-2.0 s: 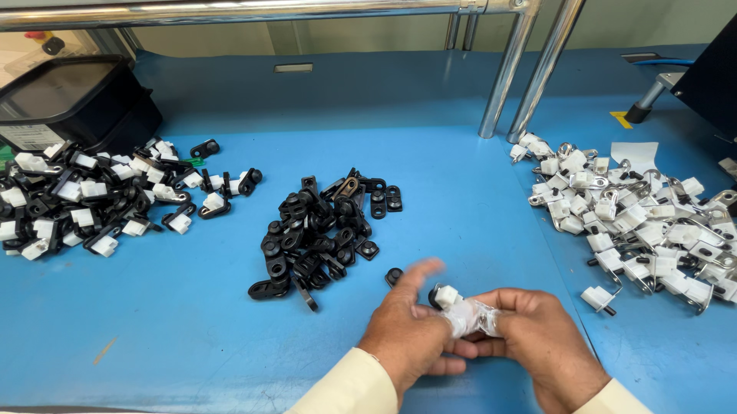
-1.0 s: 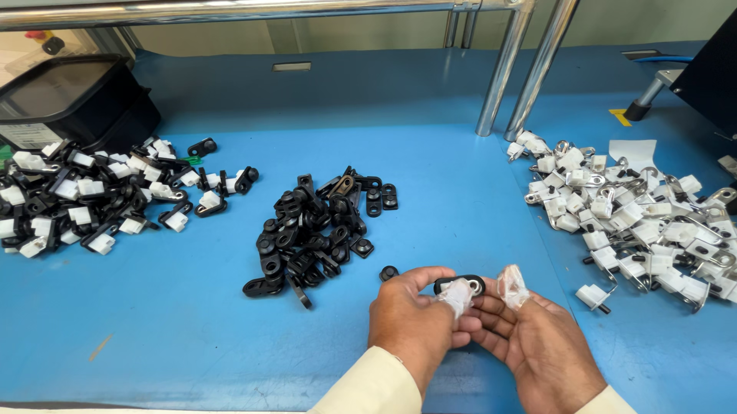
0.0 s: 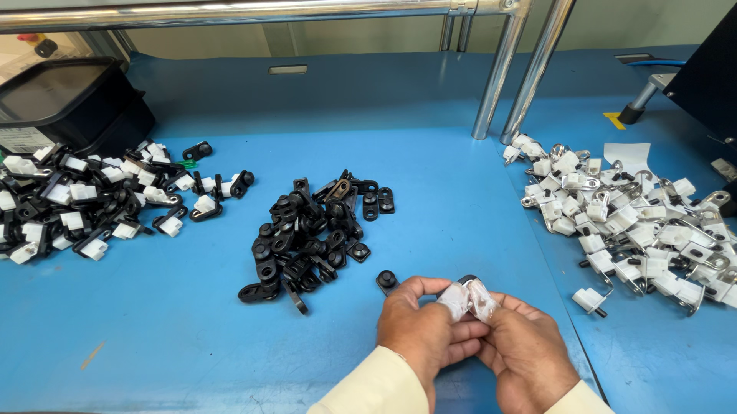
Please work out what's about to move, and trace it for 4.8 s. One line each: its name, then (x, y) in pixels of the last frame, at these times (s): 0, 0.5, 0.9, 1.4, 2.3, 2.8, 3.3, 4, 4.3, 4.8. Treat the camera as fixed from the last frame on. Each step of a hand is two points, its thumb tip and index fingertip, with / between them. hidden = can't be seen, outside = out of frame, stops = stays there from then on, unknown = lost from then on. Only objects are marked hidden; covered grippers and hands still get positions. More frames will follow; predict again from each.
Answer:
black rubber and white bracket assembly: (464, 290) (457, 292) (456, 287) (452, 289) hidden hidden (133, 244) stops
black oblong rubber cover: (388, 282) (388, 282) (388, 282) (388, 282) (388, 282) (386, 284) (419, 302) (427, 298) (426, 303) (444, 309)
white plastic switch with metal bracket: (590, 300) (590, 300) (590, 300) (590, 300) (590, 300) (590, 300) (590, 300) (627, 321) (505, 293) (487, 289)
left hand: (444, 306)/(452, 288) (454, 293)/(476, 309) (447, 285)/(454, 297) (425, 275)/(432, 283) (148, 225)/(113, 200) (202, 231)/(173, 195) (435, 293)/(440, 287) (430, 295)/(428, 281) (427, 301)/(424, 292) (442, 306)/(437, 312)
right hand: (482, 302)/(471, 299) (487, 292)/(466, 305) (478, 299)/(463, 305) (488, 289)/(474, 286) (442, 309)/(439, 300) (397, 305)/(413, 277) (471, 341)/(449, 291) (638, 342)/(629, 310) (522, 313)/(520, 282) (503, 309)/(500, 282)

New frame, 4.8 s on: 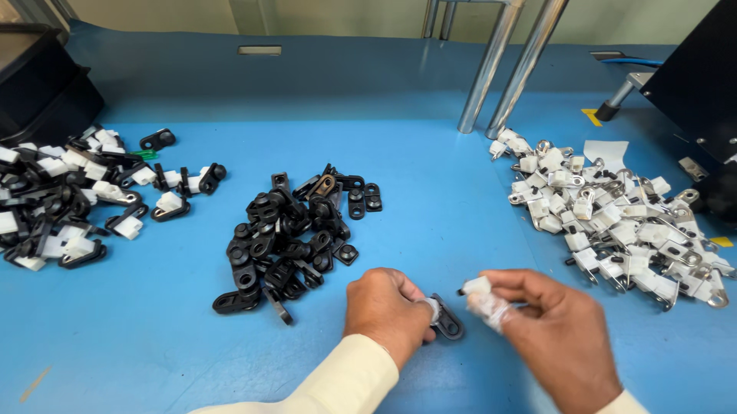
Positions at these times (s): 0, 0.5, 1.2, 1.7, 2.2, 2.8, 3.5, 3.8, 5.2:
black oblong rubber cover: (444, 320) (453, 322) (456, 315) (450, 309) (462, 316) (461, 317) (428, 293) (433, 295) (425, 288)
white plastic switch with metal bracket: (477, 289) (461, 308) (454, 303) (453, 297) (452, 296) (452, 295) (432, 284) (437, 286) (428, 290)
left hand: (429, 305)/(424, 311) (431, 310)/(427, 307) (429, 314)/(434, 300) (427, 318)/(426, 291) (435, 315)/(423, 313) (433, 317)/(423, 308) (419, 310)/(418, 271) (425, 320)/(427, 277) (419, 316)/(421, 275)
right hand: (488, 306)/(485, 279) (459, 318)/(469, 287) (461, 315)/(458, 292) (467, 297)/(452, 290) (453, 294)/(445, 288) (453, 290)/(444, 285) (456, 278)/(452, 286) (450, 287)/(444, 303) (448, 296)/(435, 294)

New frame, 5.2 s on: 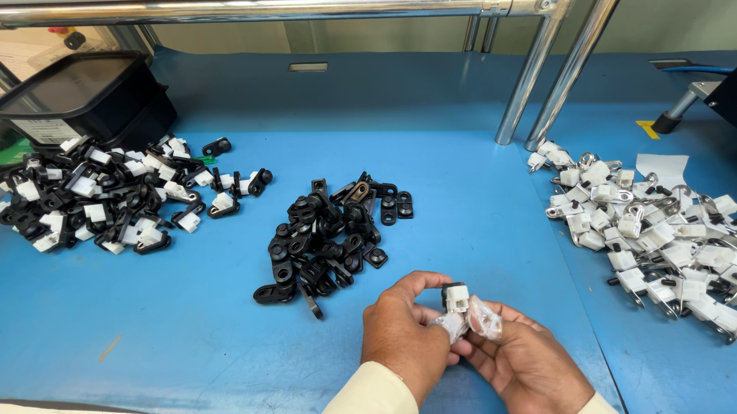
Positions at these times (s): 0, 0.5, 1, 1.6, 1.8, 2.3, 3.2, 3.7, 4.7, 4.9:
black oblong rubber cover: (450, 294) (453, 301) (451, 295) (456, 300) (451, 306) (468, 311) (466, 297) (478, 306) (479, 303) (480, 299)
white plastic switch with metal bracket: (456, 299) (448, 294) (454, 294) (449, 294) (448, 299) (458, 312) (466, 307) (472, 313) (476, 309) (477, 307)
left hand: (446, 325)/(451, 285) (449, 306)/(441, 280) (447, 323)/(445, 283) (459, 308)/(443, 285) (453, 321)/(438, 292) (454, 315)/(460, 302) (455, 320)/(461, 297) (464, 319)/(466, 319) (459, 324)/(467, 314) (460, 325)/(470, 314)
right hand: (480, 310)/(466, 307) (483, 326)/(467, 305) (486, 318)/(473, 315) (492, 308)/(471, 315) (485, 322)/(471, 319) (502, 304)/(483, 316) (496, 312)/(484, 309) (510, 305)/(491, 316) (501, 321)/(486, 316) (504, 320)/(488, 326)

